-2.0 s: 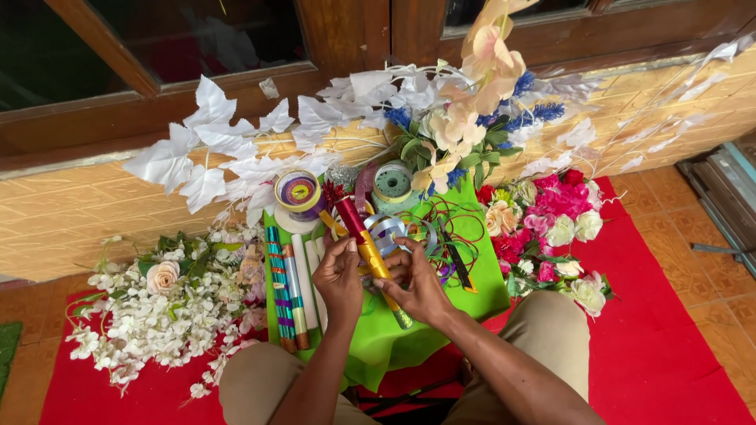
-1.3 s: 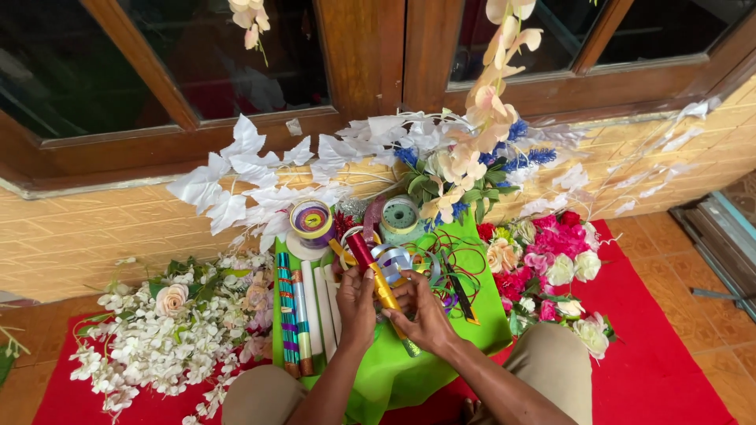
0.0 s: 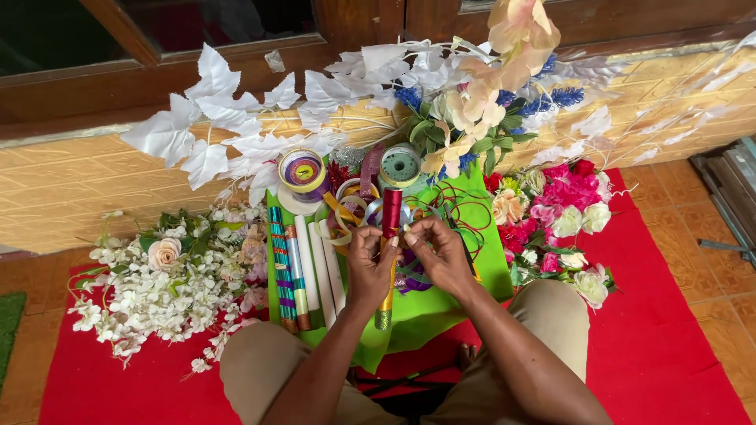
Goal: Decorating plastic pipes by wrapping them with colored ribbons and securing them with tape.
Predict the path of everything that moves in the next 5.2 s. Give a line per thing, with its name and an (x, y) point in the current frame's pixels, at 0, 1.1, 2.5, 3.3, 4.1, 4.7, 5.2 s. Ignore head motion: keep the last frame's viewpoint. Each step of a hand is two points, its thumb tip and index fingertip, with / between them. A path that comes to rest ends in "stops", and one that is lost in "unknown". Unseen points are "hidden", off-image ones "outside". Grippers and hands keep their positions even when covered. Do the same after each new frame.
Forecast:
right hand: (410, 237)/(409, 234) (406, 234)/(432, 208) (406, 238)/(410, 246) (413, 228)/(408, 237) (416, 227)/(412, 230) (415, 229)/(412, 229) (413, 233)/(406, 227)

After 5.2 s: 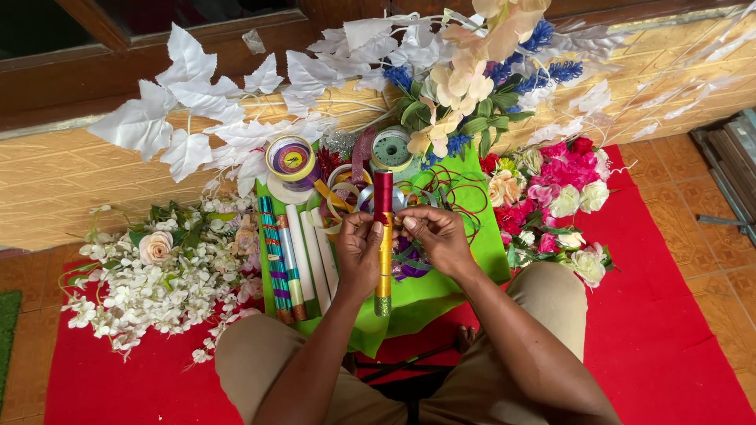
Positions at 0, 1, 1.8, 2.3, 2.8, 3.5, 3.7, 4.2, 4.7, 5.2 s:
red and gold ribbon-wrapped pipe: (383, 243) (383, 243) (391, 245) (383, 243) (380, 239) (375, 239) (373, 239) stops
left hand: (379, 224)/(373, 218) (384, 227)/(374, 222) (393, 231)/(396, 216) (380, 222)/(387, 209) (375, 218)/(381, 207) (370, 219)/(375, 207) (364, 217)/(370, 206) (362, 215)/(362, 202) (367, 218)/(357, 205) (370, 219)/(354, 206)
right hand: (407, 220)/(400, 215) (404, 226)/(401, 216) (406, 226)/(405, 201) (411, 218)/(413, 208) (414, 216)/(407, 207) (409, 216)/(410, 209) (409, 215)/(407, 211) (408, 212)/(405, 213) (403, 210)/(397, 202) (395, 208)/(396, 182)

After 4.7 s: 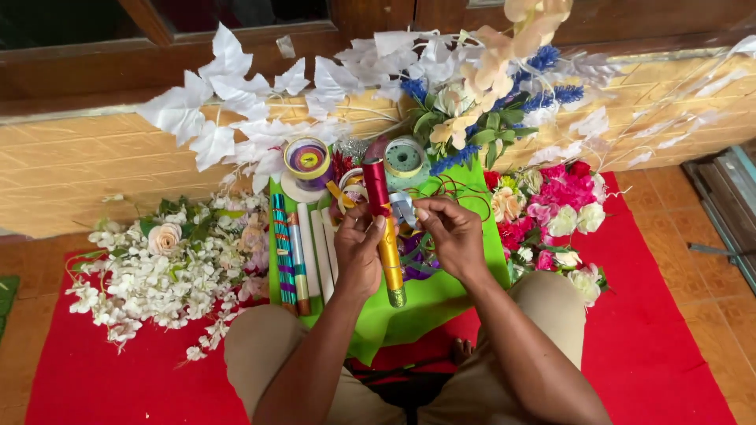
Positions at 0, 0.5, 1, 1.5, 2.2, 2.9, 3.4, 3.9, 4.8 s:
red and gold ribbon-wrapped pipe: (385, 234) (386, 232) (388, 233) (389, 237) (356, 225) (358, 228) (346, 223) (348, 224) (372, 224)
left hand: (383, 217)/(373, 206) (387, 218)/(372, 206) (390, 219)/(376, 210) (386, 217)/(380, 210) (334, 200)/(343, 193) (335, 202)/(351, 189) (326, 199)/(348, 180) (326, 200)/(349, 179) (360, 207)/(365, 196)
right hand: (418, 212)/(413, 204) (413, 208)/(416, 184) (406, 213)/(410, 187) (407, 214)/(410, 189) (419, 219)/(415, 209) (416, 227)/(408, 221) (407, 237)/(401, 232) (404, 239)/(398, 236) (407, 234)/(401, 230)

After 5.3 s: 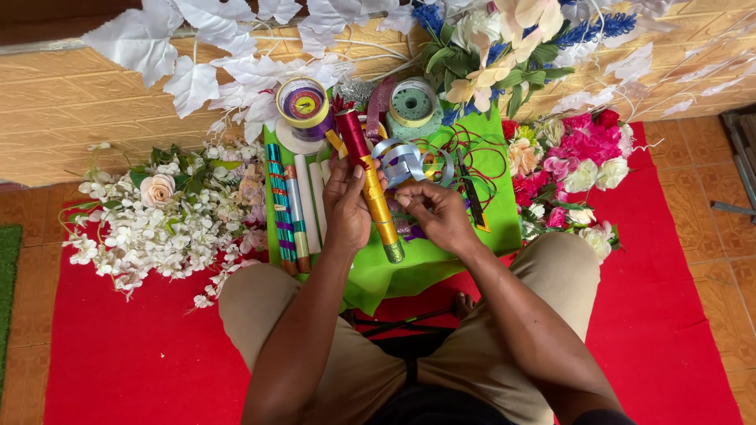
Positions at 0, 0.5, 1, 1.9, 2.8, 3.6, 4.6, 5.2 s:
red and gold ribbon-wrapped pipe: (371, 187) (384, 199) (391, 206) (394, 206) stops
left hand: (360, 169)/(360, 154) (387, 179)/(380, 162) (401, 190)/(392, 171) (403, 190)/(393, 172) (406, 191)/(397, 174) (397, 186)/(390, 170) (404, 189)/(396, 177) (408, 190)/(399, 177)
right hand: (403, 200)/(398, 197) (417, 191)/(413, 183) (418, 190)/(421, 167) (422, 187)/(427, 165) (417, 189)/(418, 171) stops

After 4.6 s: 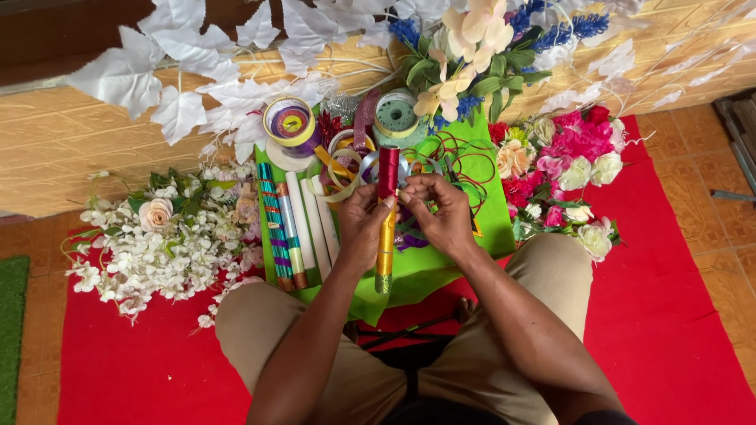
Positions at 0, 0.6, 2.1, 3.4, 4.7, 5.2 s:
red and gold ribbon-wrapped pipe: (386, 220) (389, 218) (386, 216) (391, 221) (400, 227) (377, 210)
left hand: (392, 199)/(384, 188) (397, 200)/(387, 188) (389, 196)/(379, 186) (396, 202)/(387, 191) (398, 210)/(398, 199) (365, 192)/(363, 182)
right hand: (406, 196)/(407, 180) (408, 197)/(408, 184) (407, 197)/(405, 186) (403, 200)/(403, 191) (404, 200)/(408, 198) (403, 201)/(400, 193)

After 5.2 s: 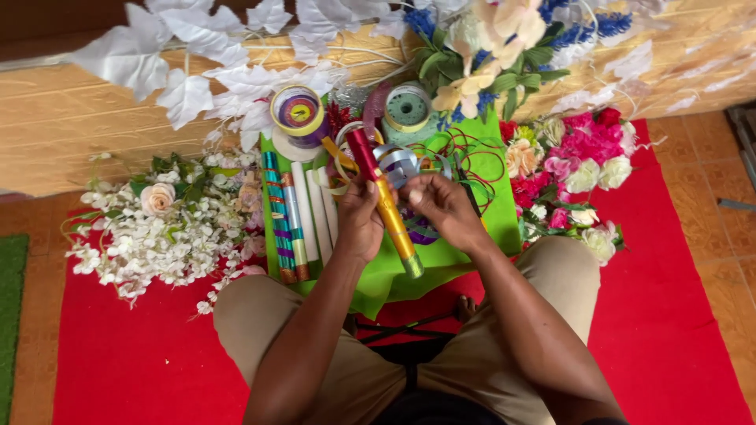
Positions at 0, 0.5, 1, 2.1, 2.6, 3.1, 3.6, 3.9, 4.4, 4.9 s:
red and gold ribbon-wrapped pipe: (385, 203) (367, 192) (365, 190) (329, 185) (328, 185) (283, 205) (277, 207) (278, 209) (283, 214) (295, 211)
left hand: (374, 184)/(372, 174) (344, 174)/(357, 161) (352, 178)/(368, 157) (312, 169)/(328, 157) (322, 170)/(322, 167) (291, 188)/(275, 187) (285, 188)/(270, 189) (288, 191)/(269, 191) (288, 195)/(273, 195) (299, 199)/(285, 199)
right hand: (412, 195)/(409, 186) (395, 230)/(390, 220) (394, 225)/(385, 222) (477, 161)/(473, 157) (459, 180)/(458, 171) (449, 190)/(447, 177) (452, 191)/(448, 179) (455, 191)/(451, 179) stops

